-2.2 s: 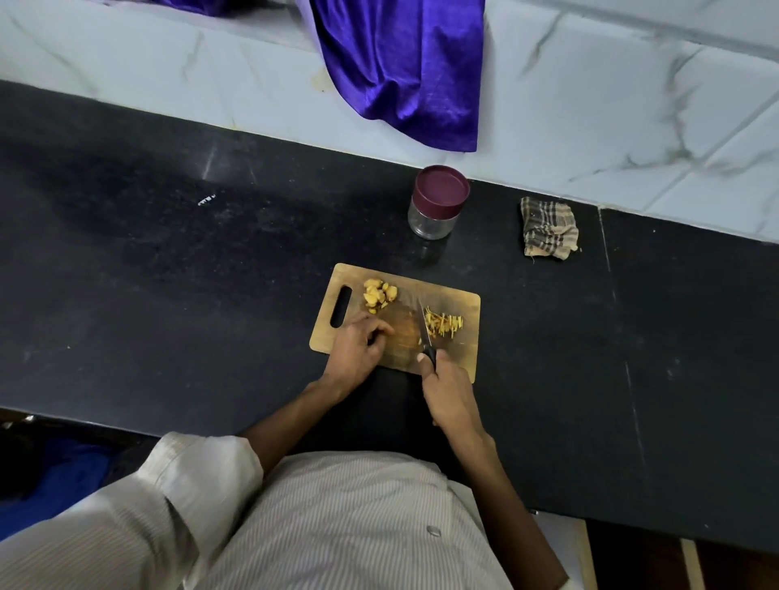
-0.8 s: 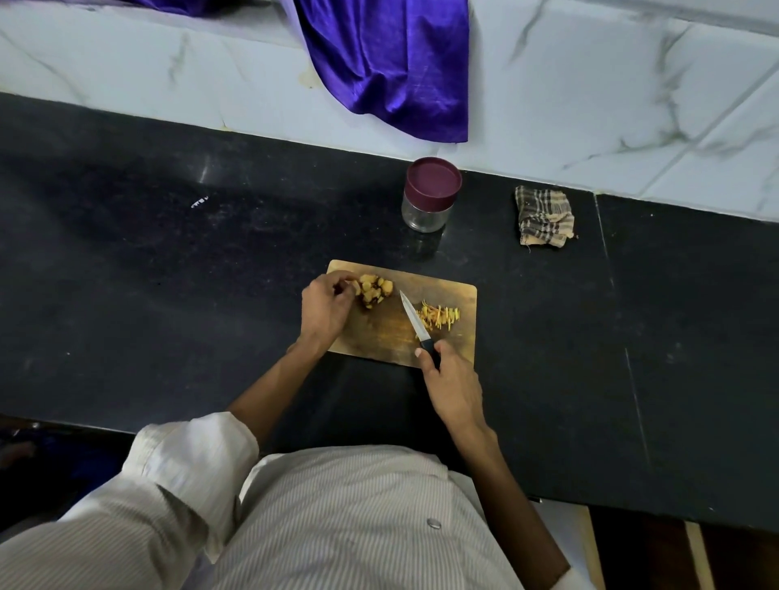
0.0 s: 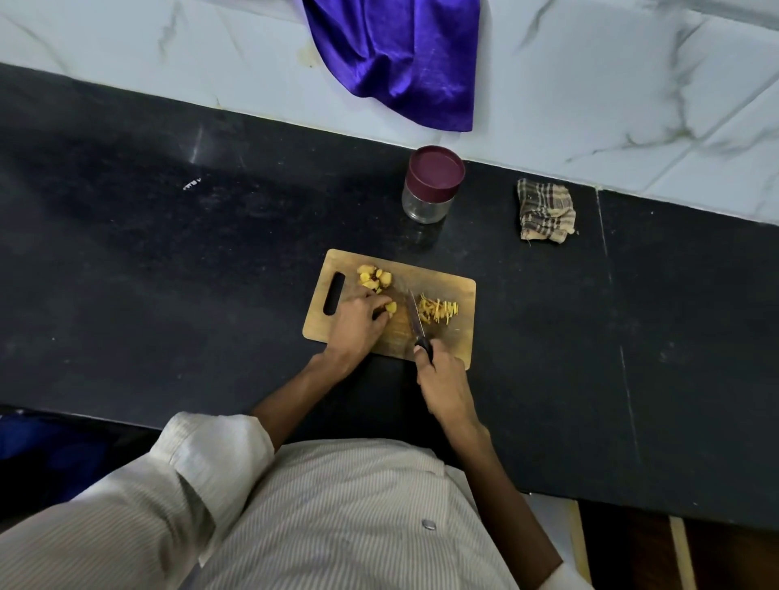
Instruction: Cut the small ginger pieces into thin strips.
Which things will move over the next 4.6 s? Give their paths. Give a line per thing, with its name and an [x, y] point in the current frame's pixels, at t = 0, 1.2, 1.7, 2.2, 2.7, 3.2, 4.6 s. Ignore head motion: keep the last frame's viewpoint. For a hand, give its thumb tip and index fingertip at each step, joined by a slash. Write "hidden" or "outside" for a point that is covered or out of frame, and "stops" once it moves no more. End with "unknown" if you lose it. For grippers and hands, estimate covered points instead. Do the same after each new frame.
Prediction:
small black-handled knife: [419, 327] [405, 326] [404, 334] [406, 327] stops
right hand: [415, 343]/[415, 348] [404, 347]/[409, 354] [403, 356]/[410, 360] [405, 349]/[408, 357] [402, 350]/[407, 357] [402, 356]/[409, 361] [404, 349]/[410, 354]

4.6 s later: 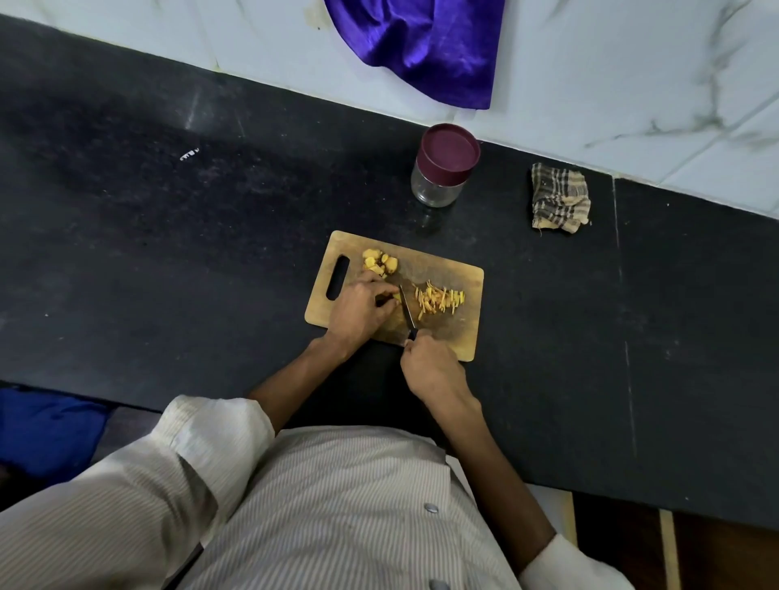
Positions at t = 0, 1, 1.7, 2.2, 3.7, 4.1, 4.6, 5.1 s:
small black-handled knife: [409, 316] [412, 313] [426, 316] [425, 321] [409, 317] [407, 318] [418, 318] [410, 321]
right hand: [409, 339]/[414, 343] [410, 336]/[416, 342] [421, 334]/[421, 345] [427, 333]/[431, 335] [414, 336]/[414, 349] [409, 338]/[414, 349] [417, 337]/[420, 349] [411, 339]/[413, 352]

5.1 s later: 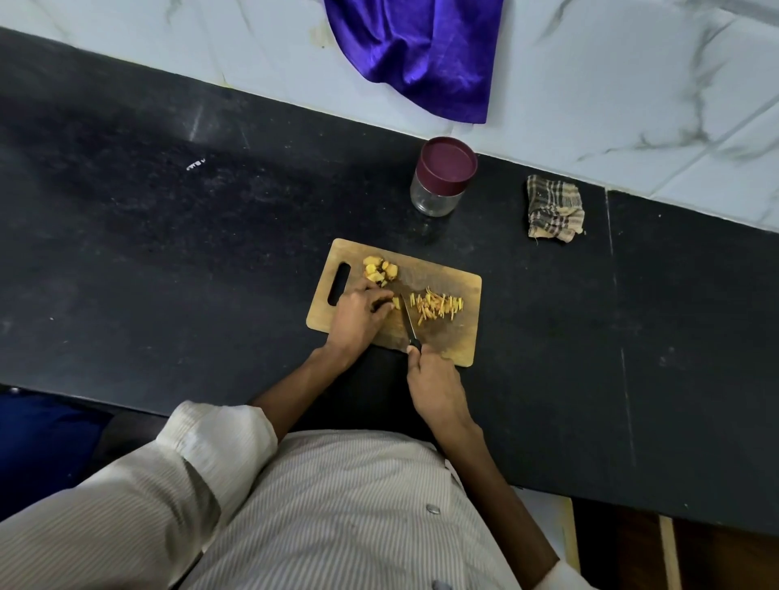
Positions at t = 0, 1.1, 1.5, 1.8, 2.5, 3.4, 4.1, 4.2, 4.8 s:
left hand: [388, 303]/[390, 290] [387, 314]/[392, 296] [374, 316]/[388, 295] [371, 322]/[385, 296] [375, 322]/[389, 296] [377, 323]/[390, 295] [367, 327]/[382, 306] [367, 327]/[382, 306] [373, 314]/[384, 300]

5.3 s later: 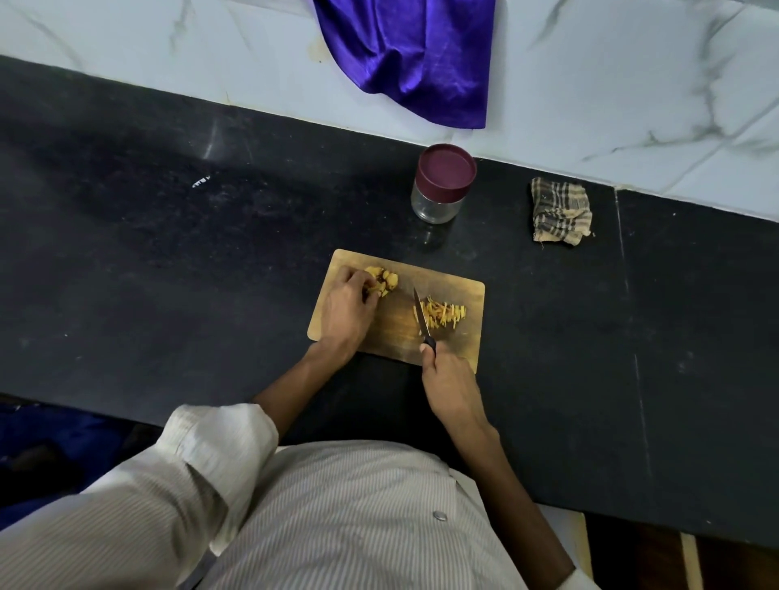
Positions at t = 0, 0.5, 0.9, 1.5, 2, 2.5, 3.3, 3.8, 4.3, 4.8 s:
small black-handled knife: [422, 322] [428, 320] [432, 320] [432, 333] [416, 336] [416, 337] [410, 334] [409, 341] [427, 335] [408, 334]
small ginger piece: [371, 290] [369, 297] [379, 308] [397, 313] stops
left hand: [375, 292]/[372, 283] [369, 293]/[367, 285] [375, 302]/[376, 300] [389, 306]/[395, 305] [384, 312]/[386, 305] stops
right hand: [424, 341]/[427, 352] [431, 338]/[430, 350] [435, 336]/[433, 347] [428, 350]/[427, 363] [413, 355]/[414, 373] [415, 354]/[415, 371] [414, 350]/[417, 362] [412, 360]/[417, 371] [428, 355]/[429, 367] [410, 352]/[412, 364]

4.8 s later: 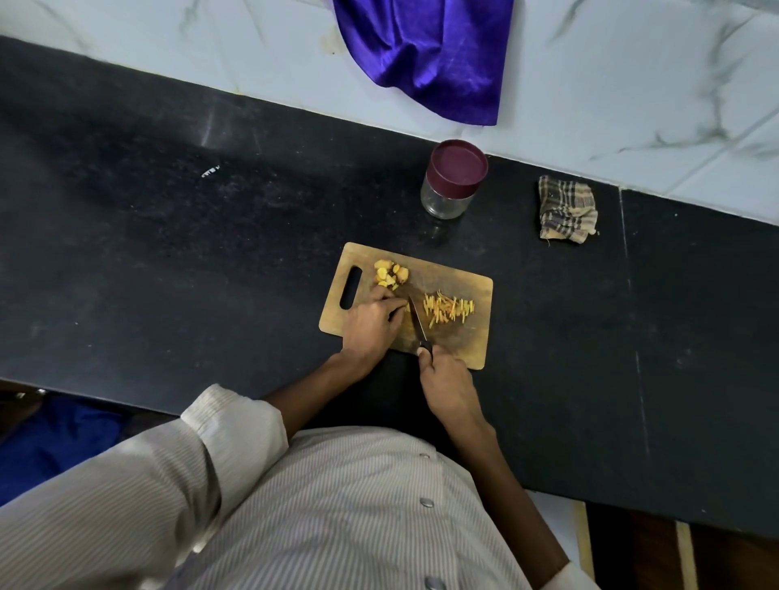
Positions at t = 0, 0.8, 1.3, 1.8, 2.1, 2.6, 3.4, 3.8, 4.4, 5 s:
left hand: [400, 306]/[402, 299] [403, 311]/[403, 307] [404, 310]/[403, 305] [400, 309]/[401, 301] [399, 308]/[402, 300] [394, 323]/[401, 314] [382, 315]/[395, 300] [380, 313]/[392, 301] [378, 284]/[375, 272] [378, 283]/[379, 271]

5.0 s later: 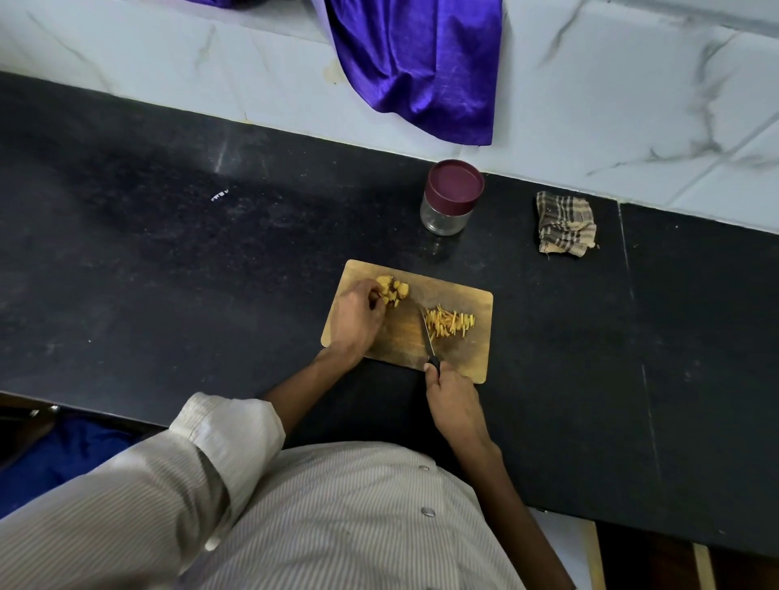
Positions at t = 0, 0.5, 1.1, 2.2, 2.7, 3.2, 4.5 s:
small ginger piece: hidden hidden [376, 302] [384, 302] [383, 305] [405, 320] [406, 318]
left hand: [379, 298]/[379, 287] [376, 298]/[377, 286] [377, 303]/[378, 291] [383, 304]/[380, 300] [378, 299]/[380, 287] [401, 320]/[407, 309] [403, 322]/[405, 313]

